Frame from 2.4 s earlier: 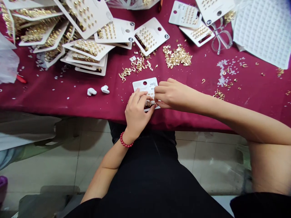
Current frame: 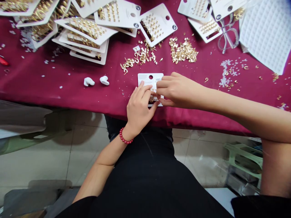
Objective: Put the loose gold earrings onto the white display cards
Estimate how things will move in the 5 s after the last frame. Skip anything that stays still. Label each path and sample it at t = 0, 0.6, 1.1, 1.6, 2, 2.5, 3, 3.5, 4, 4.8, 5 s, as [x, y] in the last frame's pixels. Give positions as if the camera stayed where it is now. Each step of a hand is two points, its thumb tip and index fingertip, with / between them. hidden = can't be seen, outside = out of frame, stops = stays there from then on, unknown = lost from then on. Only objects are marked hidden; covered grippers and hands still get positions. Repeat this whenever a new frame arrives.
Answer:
right hand: [156, 99]/[156, 95] [157, 97]/[157, 96] [159, 98]/[161, 97] [158, 97]/[160, 96] [159, 98]/[160, 98] [163, 99]/[159, 98] [157, 98]/[158, 99] [156, 96]/[160, 96] [158, 99]/[159, 97] stops

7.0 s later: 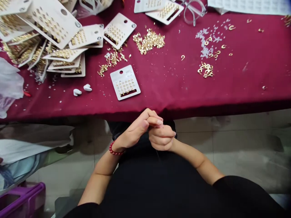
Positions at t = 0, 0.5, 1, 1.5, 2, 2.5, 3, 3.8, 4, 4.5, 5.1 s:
left hand: [150, 122]/[159, 123] [156, 120]/[158, 124] [149, 111]/[151, 120] [140, 110]/[143, 117] [130, 112]/[139, 108] [143, 129]/[138, 114] [142, 119]/[135, 111] [135, 89]/[129, 86] [134, 89]/[131, 88] [131, 89]/[127, 80] [133, 89]/[127, 80]
right hand: [162, 126]/[163, 121] [155, 124]/[163, 125] [150, 126]/[156, 125] [143, 133]/[146, 124] [135, 128]/[138, 122] [129, 127]/[137, 125] [138, 132]/[139, 124] [140, 85]/[137, 76] [135, 85]/[130, 79] [131, 85]/[130, 82] [127, 84]/[128, 82]

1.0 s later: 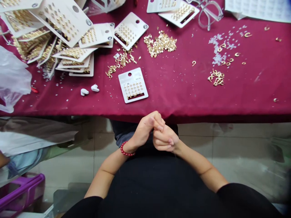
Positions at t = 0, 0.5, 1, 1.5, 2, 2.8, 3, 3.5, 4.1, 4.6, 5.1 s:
left hand: [158, 120]/[158, 128] [149, 118]/[150, 124] [139, 120]/[147, 115] [151, 138]/[145, 120] [150, 127]/[142, 117] [143, 94]/[137, 90] [142, 93]/[139, 92] [139, 94]/[135, 84] [140, 93]/[136, 84] [142, 93]/[135, 85] [142, 93]/[136, 89]
right hand: [157, 134]/[163, 133] [149, 140]/[152, 130] [142, 135]/[144, 128] [137, 133]/[143, 131] [145, 139]/[146, 130] [149, 91]/[147, 82] [143, 90]/[139, 84] [140, 90]/[138, 86] [136, 88]/[136, 87] stops

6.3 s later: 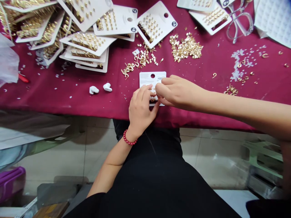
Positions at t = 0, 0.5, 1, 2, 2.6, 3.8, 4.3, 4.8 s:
white earring display card: [153, 89] [152, 89] [153, 89] [154, 91] [156, 93] [175, 94] [172, 95] [172, 96]
left hand: [161, 100]/[155, 96] [161, 100]/[155, 96] [160, 100]/[156, 96] [158, 103]/[156, 97] [164, 109]/[162, 96] [155, 90]/[175, 86] [153, 89]/[173, 86] [157, 90]/[173, 87]
right hand: [156, 95]/[155, 93] [157, 94]/[155, 92] [156, 96]/[155, 92] [198, 78]/[208, 73] [251, 90]/[250, 88] [236, 92]/[237, 85] [242, 89]/[245, 85] [241, 92]/[245, 88]

